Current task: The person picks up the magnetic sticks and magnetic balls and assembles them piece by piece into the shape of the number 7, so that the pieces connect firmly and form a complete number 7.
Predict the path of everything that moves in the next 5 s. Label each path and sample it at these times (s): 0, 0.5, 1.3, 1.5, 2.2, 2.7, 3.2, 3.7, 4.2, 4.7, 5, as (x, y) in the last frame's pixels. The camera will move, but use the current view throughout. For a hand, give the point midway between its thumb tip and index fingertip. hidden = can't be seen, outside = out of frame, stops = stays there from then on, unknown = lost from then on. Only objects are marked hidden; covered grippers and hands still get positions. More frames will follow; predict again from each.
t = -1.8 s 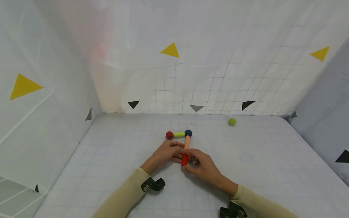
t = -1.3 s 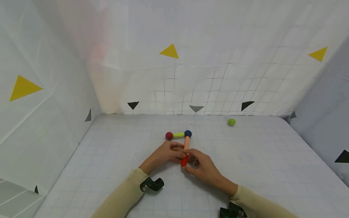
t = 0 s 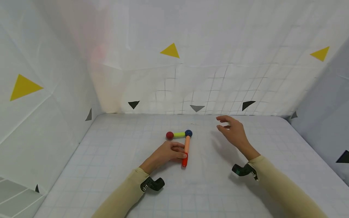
green magnetic ball: hidden (232, 122) (232, 122) (232, 122) (231, 122) (231, 122) (228, 122) (223, 124) (219, 128) (216, 131) (214, 133)
right hand: (221, 122) (232, 118) (236, 119) (235, 119) (235, 122) (235, 121) (231, 121) (227, 124) (222, 127) (219, 131) (217, 134)

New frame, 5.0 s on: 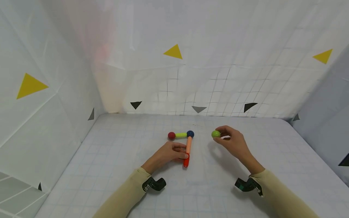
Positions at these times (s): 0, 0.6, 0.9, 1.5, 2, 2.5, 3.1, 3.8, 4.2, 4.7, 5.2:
green magnetic ball: (216, 134) (211, 138) (210, 139) (210, 140) (207, 143) (204, 147) (200, 152) (197, 156) (196, 157) (194, 161) (192, 163)
right hand: (219, 135) (214, 138) (213, 139) (212, 140) (209, 144) (206, 148) (202, 153) (200, 157) (198, 159) (196, 162) (195, 164)

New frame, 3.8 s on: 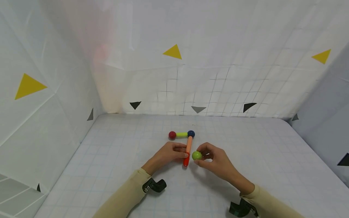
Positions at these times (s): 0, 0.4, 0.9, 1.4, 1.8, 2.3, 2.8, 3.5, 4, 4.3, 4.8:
green magnetic ball: (197, 156) (196, 158) (194, 161) (191, 164) (190, 165) (189, 168) (188, 169) (186, 170) stops
right hand: (199, 157) (198, 159) (195, 162) (194, 164) (193, 166) (192, 169) (191, 171) stops

